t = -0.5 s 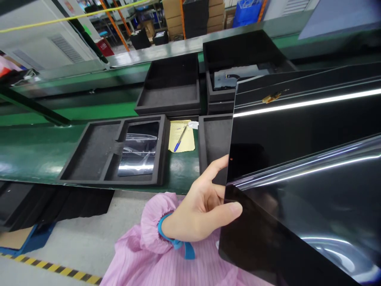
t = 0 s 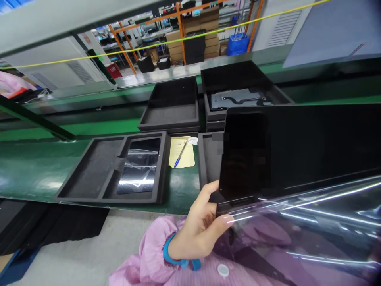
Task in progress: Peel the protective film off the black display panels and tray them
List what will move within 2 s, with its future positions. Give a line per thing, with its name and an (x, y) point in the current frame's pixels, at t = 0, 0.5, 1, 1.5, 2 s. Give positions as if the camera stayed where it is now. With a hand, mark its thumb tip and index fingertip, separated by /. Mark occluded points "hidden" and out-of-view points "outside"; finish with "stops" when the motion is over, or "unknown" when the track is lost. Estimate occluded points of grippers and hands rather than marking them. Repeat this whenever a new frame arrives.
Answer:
black display panel: (310, 195) (244, 190) (225, 192) (230, 198) (230, 199)
clear protective film: hidden (237, 194) (217, 183) (217, 188) (215, 188)
left hand: (231, 218)/(227, 182) (201, 187)/(195, 168) (192, 186)/(190, 167) (189, 189)/(188, 171) (188, 187)/(186, 169)

